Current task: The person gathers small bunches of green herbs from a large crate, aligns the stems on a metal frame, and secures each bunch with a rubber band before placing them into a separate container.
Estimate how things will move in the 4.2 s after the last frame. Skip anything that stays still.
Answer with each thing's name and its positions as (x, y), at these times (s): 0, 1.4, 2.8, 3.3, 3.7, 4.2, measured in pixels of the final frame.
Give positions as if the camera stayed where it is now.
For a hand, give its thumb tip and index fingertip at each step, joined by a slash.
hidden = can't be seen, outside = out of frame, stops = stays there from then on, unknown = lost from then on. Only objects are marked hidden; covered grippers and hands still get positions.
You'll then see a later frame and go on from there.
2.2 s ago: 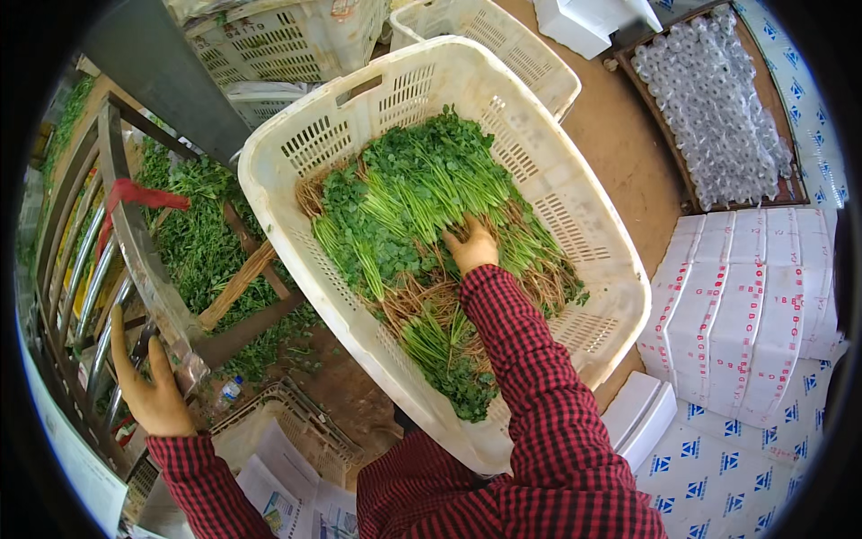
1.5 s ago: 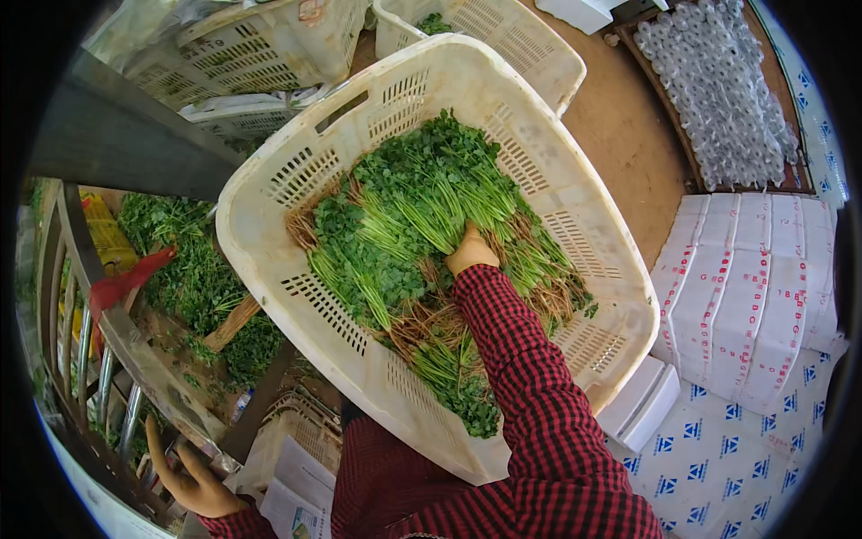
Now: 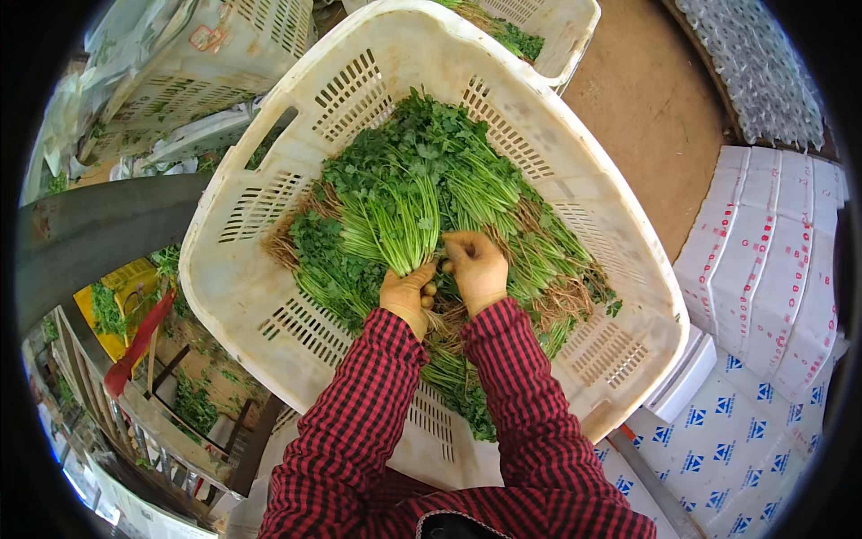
small cilantro bunch: (401, 226) (381, 211) (113, 434) (148, 470) (152, 451) (149, 448)
left hand: (429, 265)/(420, 258) (406, 306)/(386, 281) (207, 519)/(179, 496) (194, 507)/(183, 496) (195, 490)/(188, 480) (200, 487)/(191, 476)
right hand: (448, 246)/(447, 237) (379, 292)/(367, 267) outside outside/(210, 531) outside (181, 489)/(175, 463)

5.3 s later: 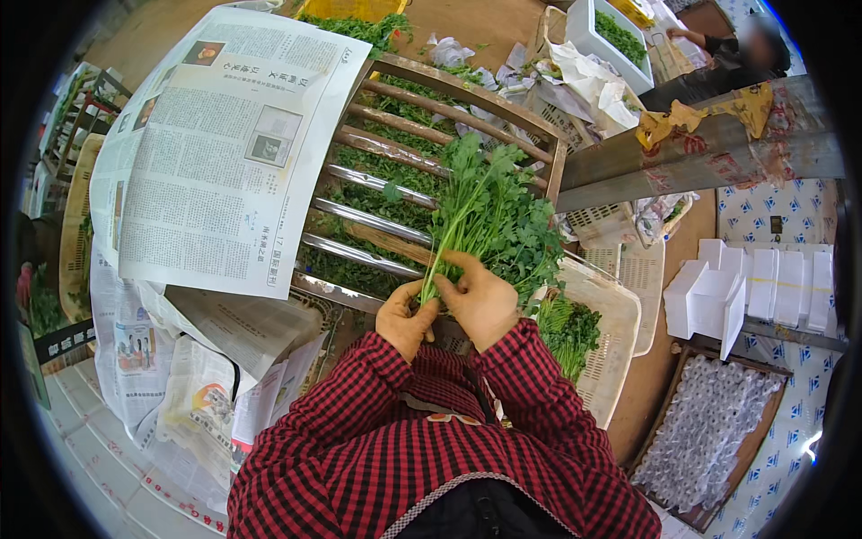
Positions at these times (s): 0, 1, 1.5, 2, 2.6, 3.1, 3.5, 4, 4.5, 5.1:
small cilantro bunch: (482, 222) (482, 220) (485, 238) (488, 230) (488, 232) (490, 238) (491, 241) (478, 226) (466, 223) (527, 153)
left hand: (435, 301)/(432, 284) (444, 300)/(437, 282) (442, 303)/(435, 277) (438, 307)/(429, 272) (439, 308)/(430, 274) (451, 313)/(420, 257) (435, 309)/(409, 256) (430, 286)/(436, 278) (422, 295)/(433, 302) (359, 363)/(355, 349)
right hand: (441, 278)/(451, 252) (446, 275)/(448, 254) (426, 386)/(425, 386) (409, 299)/(421, 290) (418, 307)/(435, 273) (449, 295)/(434, 296) (415, 312)/(428, 303) (445, 339)/(408, 294) (428, 304)/(394, 279) (545, 169)/(548, 149)

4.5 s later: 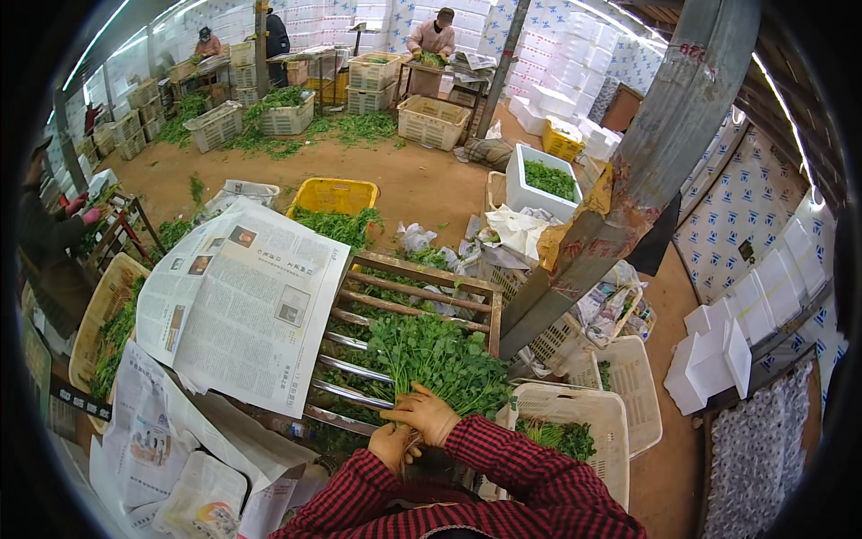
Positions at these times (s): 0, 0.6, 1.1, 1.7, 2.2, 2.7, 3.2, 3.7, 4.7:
small cilantro bunch: (431, 367) (451, 303) (410, 394) (408, 397) (350, 432) (221, 530) (215, 506) hidden hidden
left hand: (406, 423)/(416, 429) (358, 464)/(354, 454) (403, 397)/(372, 359) (428, 427)/(388, 373) (347, 452)/(325, 409) (212, 538)/(193, 512) (218, 500)/(197, 477) (404, 500)/(415, 497) (557, 468)/(535, 475)
right hand: (412, 431)/(383, 412) (466, 311)/(464, 297) (408, 350)/(413, 343) (429, 392)/(433, 378) (449, 378)/(453, 356) (482, 365)/(481, 348) (477, 375)/(478, 355) (509, 410)/(520, 391) (554, 479)/(573, 483)

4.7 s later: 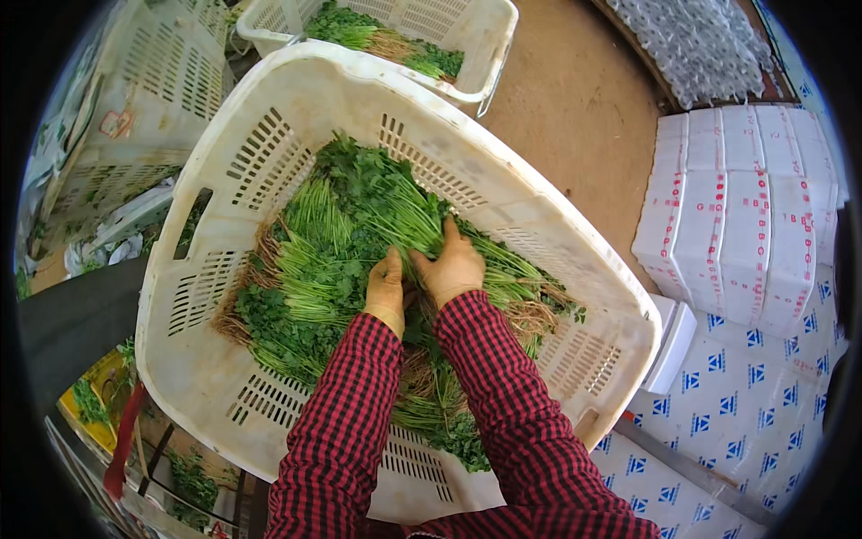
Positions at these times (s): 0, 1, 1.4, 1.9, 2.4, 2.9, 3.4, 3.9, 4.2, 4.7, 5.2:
large cilantro bunch: (401, 216) (355, 234) (355, 242) (348, 243) (298, 263) hidden outside (178, 537) outside (171, 538) (171, 530)
left hand: (391, 244)/(389, 259) (406, 281)/(394, 267) (408, 289)/(367, 274) (401, 289)/(381, 272) (315, 328)/(314, 338) outside outside outside outside outside outside
right hand: (411, 259)/(450, 221) (392, 304)/(404, 282) (424, 290)/(434, 279) (393, 317)/(401, 309) (450, 241)/(450, 238) (382, 448)/(368, 421) outside outside outside outside outside

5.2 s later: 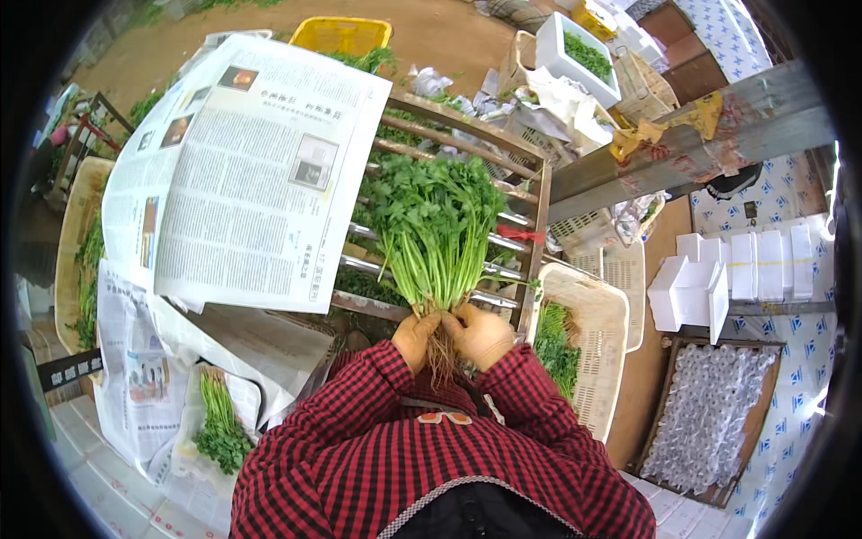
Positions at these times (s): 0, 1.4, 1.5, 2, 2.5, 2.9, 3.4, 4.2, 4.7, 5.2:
large cilantro bunch: (431, 240) (431, 236) (428, 231) (430, 240) (422, 240) (422, 237) (404, 233) (415, 235) (410, 238) (419, 240)
left hand: (432, 315)/(444, 311) (425, 323)/(433, 304) (423, 319)/(429, 305) (437, 307)/(440, 300) (420, 302)/(429, 301) (417, 306)/(432, 311) (400, 316)/(407, 321) (418, 314)/(425, 324) (404, 314)/(418, 310) (440, 310)/(445, 302)
right hand: (443, 318)/(460, 318) (440, 289)/(430, 268) (412, 282)/(415, 274) (486, 314)/(479, 312) (475, 306)/(471, 316) (454, 310)/(452, 321) (422, 252)/(430, 245) (463, 245)/(454, 252) (446, 259)/(443, 252) (457, 298)/(449, 298)

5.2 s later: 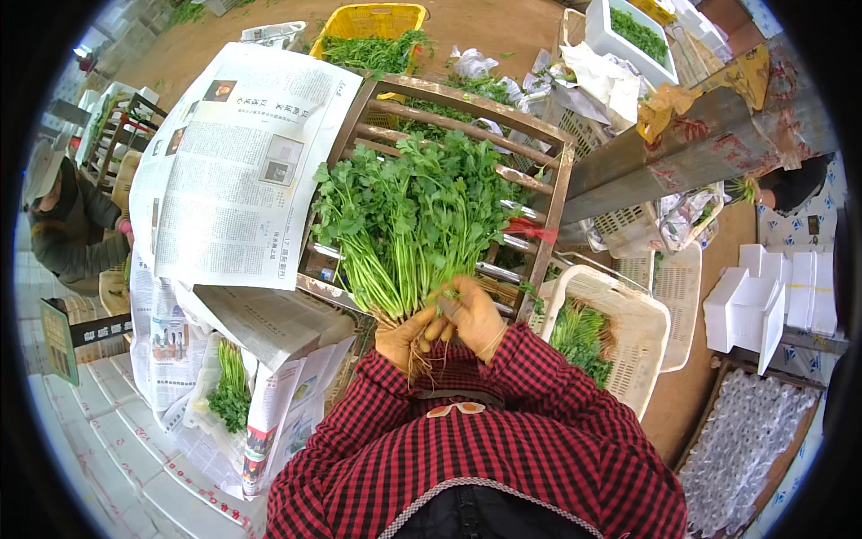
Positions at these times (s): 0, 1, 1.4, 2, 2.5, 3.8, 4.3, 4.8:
left hand: (426, 308)/(436, 300) (423, 310)/(430, 307) (420, 316)/(422, 301) (407, 304)/(425, 301) (403, 303)/(425, 295) (428, 317)/(431, 301) stops
right hand: (441, 298)/(435, 296) (496, 189)/(490, 181) (448, 265)/(454, 237) (422, 282)/(419, 251) (466, 272)/(459, 277) (533, 56)/(568, 27) (484, 289)/(504, 277) (463, 283)/(468, 280)

